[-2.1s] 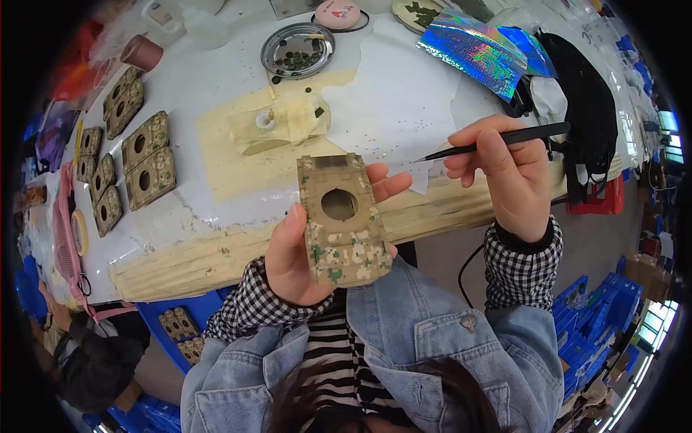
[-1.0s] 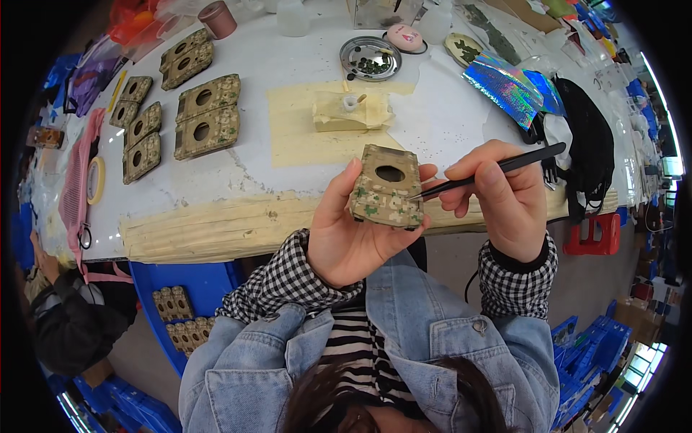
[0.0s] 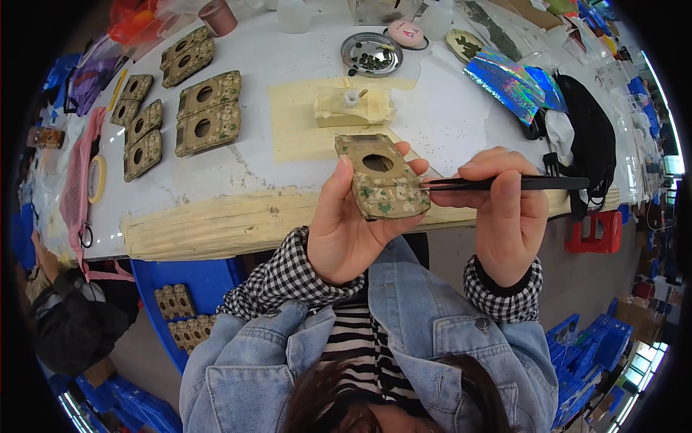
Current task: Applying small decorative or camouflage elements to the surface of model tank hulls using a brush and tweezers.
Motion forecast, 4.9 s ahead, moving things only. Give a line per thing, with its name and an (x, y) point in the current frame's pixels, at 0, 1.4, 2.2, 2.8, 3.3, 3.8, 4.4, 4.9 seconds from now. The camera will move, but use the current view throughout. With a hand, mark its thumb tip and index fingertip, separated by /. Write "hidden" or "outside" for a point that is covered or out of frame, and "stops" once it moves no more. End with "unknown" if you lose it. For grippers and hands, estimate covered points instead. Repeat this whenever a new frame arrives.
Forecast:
black tweezers: (505, 184) (499, 174) (497, 168) (498, 173) (497, 175) (498, 179) (495, 177) (494, 175)
right hand: (513, 175)/(466, 168) (496, 159)/(456, 166) (495, 162)/(451, 163) (490, 169)/(449, 166) (486, 170)/(447, 167) (482, 176)/(447, 169) (482, 174)/(445, 167) (483, 170)/(445, 167)

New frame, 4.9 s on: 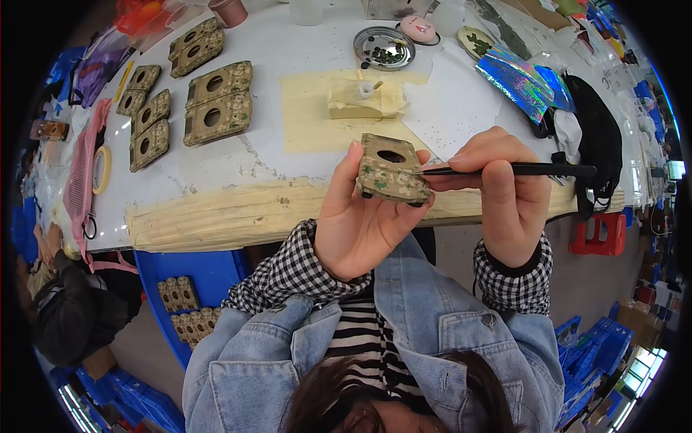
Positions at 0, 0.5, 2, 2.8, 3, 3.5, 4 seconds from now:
black tweezers: (507, 169) hidden (509, 183) (511, 183) (510, 181) (507, 174) (506, 170)

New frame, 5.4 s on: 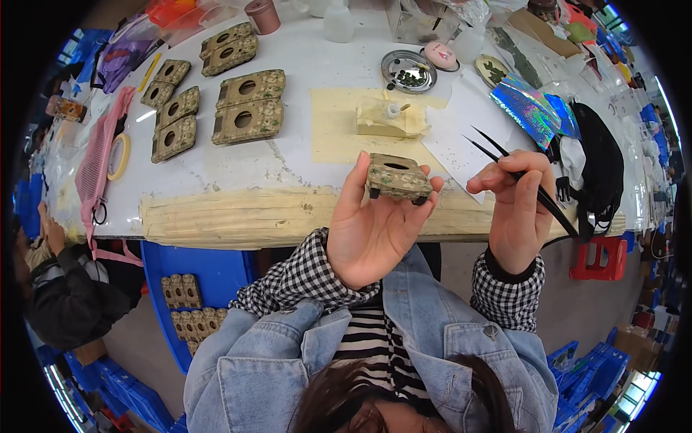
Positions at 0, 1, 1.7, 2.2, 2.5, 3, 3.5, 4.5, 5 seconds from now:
camouflage model tank hull: hidden (372, 184) (364, 185) (369, 189) (370, 190) (371, 190) (369, 190) (410, 210) (408, 201)
black tweezers: (523, 180) (501, 175) (445, 132) (458, 181) (453, 184) (454, 185) (498, 147) (512, 175) (496, 148)
thin wooden applicator stick: (403, 108) (403, 108) (404, 105) (403, 180) (399, 182) (399, 179) (428, 112) (402, 106) (402, 106)
right hand: (534, 174)/(503, 163) (489, 153)/(477, 148) (418, 106)/(422, 99) (421, 167)/(418, 161) (413, 168)/(411, 164) (409, 168)/(410, 164) (464, 99)/(464, 98) (486, 172)/(479, 159) (477, 145)/(460, 149)

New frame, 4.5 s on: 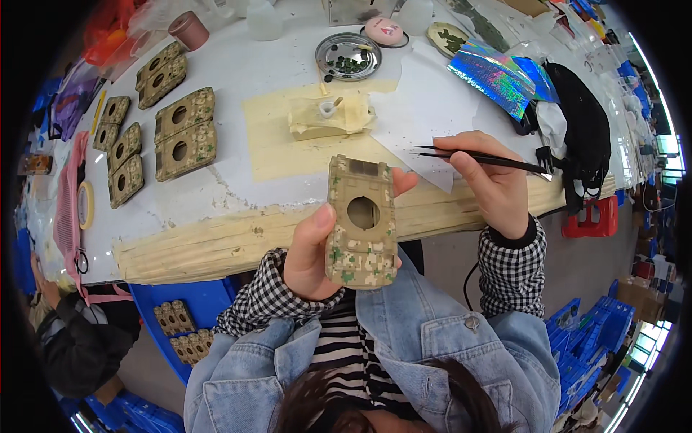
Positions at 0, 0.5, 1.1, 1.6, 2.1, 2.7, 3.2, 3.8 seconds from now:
camouflage model tank hull: (361, 222) (361, 209) (351, 202) (353, 202) (353, 196) (349, 205) (346, 211) (345, 212)
black tweezers: (483, 158) (461, 128) (460, 130) (461, 129) (488, 121) (461, 180) (454, 190) (451, 194)
left hand: (323, 197)/(392, 166) (306, 178)/(373, 155) (299, 168)/(369, 147) (301, 168)/(369, 146) (301, 164)/(375, 145) (309, 174)/(376, 175) (309, 180)/(374, 194) (312, 182)/(369, 189)
right hand: (452, 159)/(442, 144) (438, 128)/(419, 135) (435, 129)/(417, 136) (438, 127)/(419, 137) (474, 112)/(445, 119) (433, 185)/(393, 197) (417, 199)/(383, 205) (409, 202)/(377, 207)

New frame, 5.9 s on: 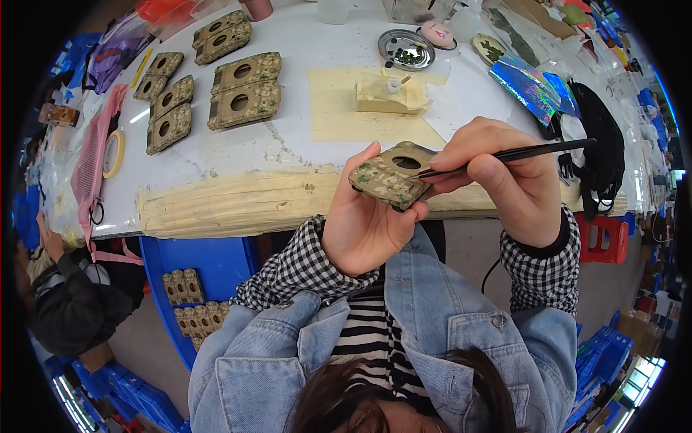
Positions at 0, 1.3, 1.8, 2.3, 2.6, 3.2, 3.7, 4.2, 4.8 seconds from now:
camouflage model tank hull: hidden (397, 175) (396, 176) (392, 173) (384, 166) (386, 170) stops
black tweezers: (506, 156) (501, 155) (499, 157) (508, 148) (511, 186) (498, 209) stops
right hand: (471, 162)/(444, 161) (467, 160)/(440, 161) (466, 162)/(438, 162) (505, 139)/(458, 140) (500, 189)/(467, 160) (455, 209)/(441, 180) stops

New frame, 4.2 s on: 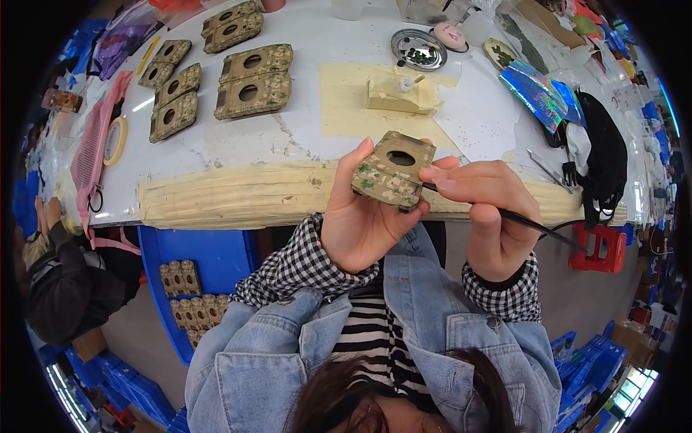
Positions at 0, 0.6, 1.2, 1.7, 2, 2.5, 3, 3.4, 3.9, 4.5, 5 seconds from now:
camouflage model tank hull: (395, 169) (396, 170) (398, 166) (398, 165) (396, 165) (395, 164) (393, 164) (375, 167) (337, 148) (333, 144) (124, 264)
black tweezers: (505, 213) (507, 215) (526, 194) (524, 192) (520, 188) (516, 187) (510, 188) (510, 188) (507, 185) (499, 179) (508, 176)
right hand: (462, 212)/(448, 183) (464, 212)/(450, 183) (518, 191)/(484, 165) (526, 187)/(490, 158) (523, 181)/(487, 159) (515, 183)/(482, 158) (509, 181)/(477, 160) (514, 186)/(485, 155) (504, 179)/(479, 149) (496, 172)/(474, 148) (517, 180)/(489, 148)

